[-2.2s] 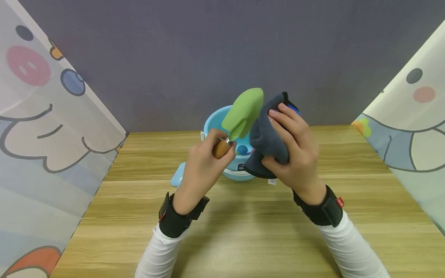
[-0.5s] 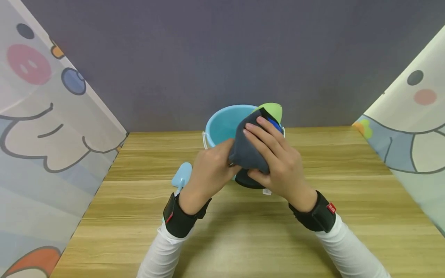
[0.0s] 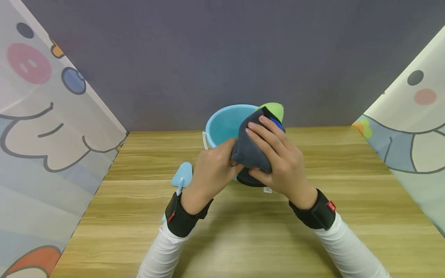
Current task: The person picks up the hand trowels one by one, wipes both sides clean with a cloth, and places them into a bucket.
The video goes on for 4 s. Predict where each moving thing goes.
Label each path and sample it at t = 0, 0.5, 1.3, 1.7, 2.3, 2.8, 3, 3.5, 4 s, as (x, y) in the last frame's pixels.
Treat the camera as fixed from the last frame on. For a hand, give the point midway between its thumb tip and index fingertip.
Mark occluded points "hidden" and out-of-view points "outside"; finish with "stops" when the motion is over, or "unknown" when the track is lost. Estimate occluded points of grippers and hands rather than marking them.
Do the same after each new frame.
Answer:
green trowel with wooden handle: (272, 110) (278, 110) (251, 143) (250, 140) (244, 134) (231, 127) (231, 127) (231, 128) (235, 130)
dark gray and blue cloth: (254, 146) (259, 144) (275, 137) (279, 134) (291, 131) stops
left hand: (243, 156) (241, 156) (241, 153) (238, 152) (233, 145) (223, 140) (222, 140) (224, 137) (231, 130)
right hand: (244, 148) (256, 143) (276, 131) (285, 126) (301, 117) unknown

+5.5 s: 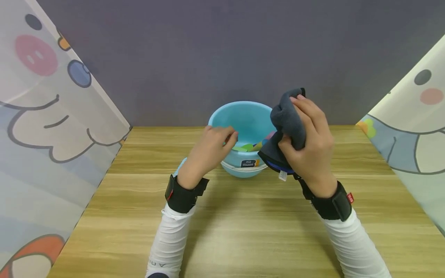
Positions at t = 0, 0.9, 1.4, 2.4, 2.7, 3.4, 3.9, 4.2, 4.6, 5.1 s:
light blue trowel: (179, 169) (179, 169) (182, 186) (174, 173) (177, 163) (189, 146) (213, 132) (222, 128) (232, 123) (241, 119)
dark gray and blue cloth: (285, 131) (275, 136) (271, 139) (268, 140) (271, 139) (270, 141) (268, 143) (265, 141) (257, 139) (259, 134)
left hand: (233, 139) (174, 187) (175, 196) (167, 185) (168, 173) (172, 154) (194, 141) (204, 137) (215, 134) (230, 132)
right hand: (293, 117) (280, 124) (275, 128) (272, 130) (275, 129) (273, 130) (270, 134) (266, 136) (251, 139) (253, 134)

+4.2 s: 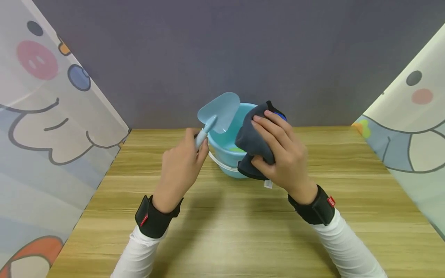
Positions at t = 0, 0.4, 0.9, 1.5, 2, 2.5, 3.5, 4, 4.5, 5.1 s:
light blue trowel: (209, 126) (221, 122) (233, 121) (242, 117) (236, 116) (245, 110) (247, 131) stops
dark gray and blue cloth: (257, 141) (249, 139) (252, 133) (257, 131) (251, 133) (250, 135) (259, 134) (260, 134) (263, 132) (268, 129)
left hand: (200, 138) (210, 134) (224, 133) (228, 129) (224, 128) (234, 140) (238, 142) (236, 141) (235, 142) (233, 143)
right hand: (258, 136) (243, 139) (246, 134) (249, 130) (244, 135) (239, 136) (254, 128) (261, 125) (264, 122) (268, 117)

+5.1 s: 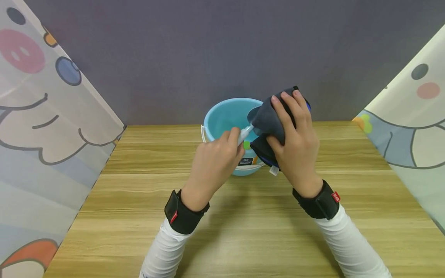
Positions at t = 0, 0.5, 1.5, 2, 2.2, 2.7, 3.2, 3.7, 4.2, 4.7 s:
light blue trowel: (250, 127) (251, 125) (239, 117) (232, 113) (232, 112) (232, 111) (247, 114) (286, 105) stops
dark gray and blue cloth: (273, 127) (277, 125) (286, 126) (288, 126) (291, 125) (291, 125) (261, 137) (260, 138) (262, 138) (265, 137)
left hand: (236, 141) (235, 139) (227, 129) (219, 123) (220, 122) (221, 122) (238, 133) (243, 140) (244, 137) (244, 136)
right hand: (274, 114) (279, 111) (296, 106) (299, 107) (303, 106) (299, 114) (259, 133) (251, 137) (256, 131) (261, 126)

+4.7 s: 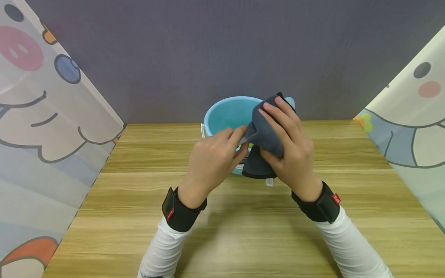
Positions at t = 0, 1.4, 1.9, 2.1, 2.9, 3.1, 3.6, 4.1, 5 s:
light blue trowel: (289, 103) (258, 130) (256, 130) (257, 128) (261, 123) (252, 120) (245, 128) (251, 139) hidden
dark gray and blue cloth: (266, 136) (286, 132) (288, 132) (288, 130) (291, 126) (297, 124) (302, 125) (303, 125) (308, 129)
left hand: (245, 135) (242, 138) (237, 137) (238, 136) (243, 137) (238, 133) (244, 132) (257, 145) (259, 144)
right hand: (261, 125) (287, 109) (290, 108) (292, 107) (298, 99) (306, 96) (312, 96) (311, 97) (315, 99)

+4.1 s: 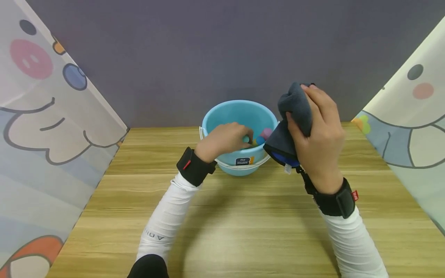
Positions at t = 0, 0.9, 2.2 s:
dark gray and blue cloth: (291, 125) (299, 130) (284, 161)
right hand: (297, 98) (305, 101) (283, 135)

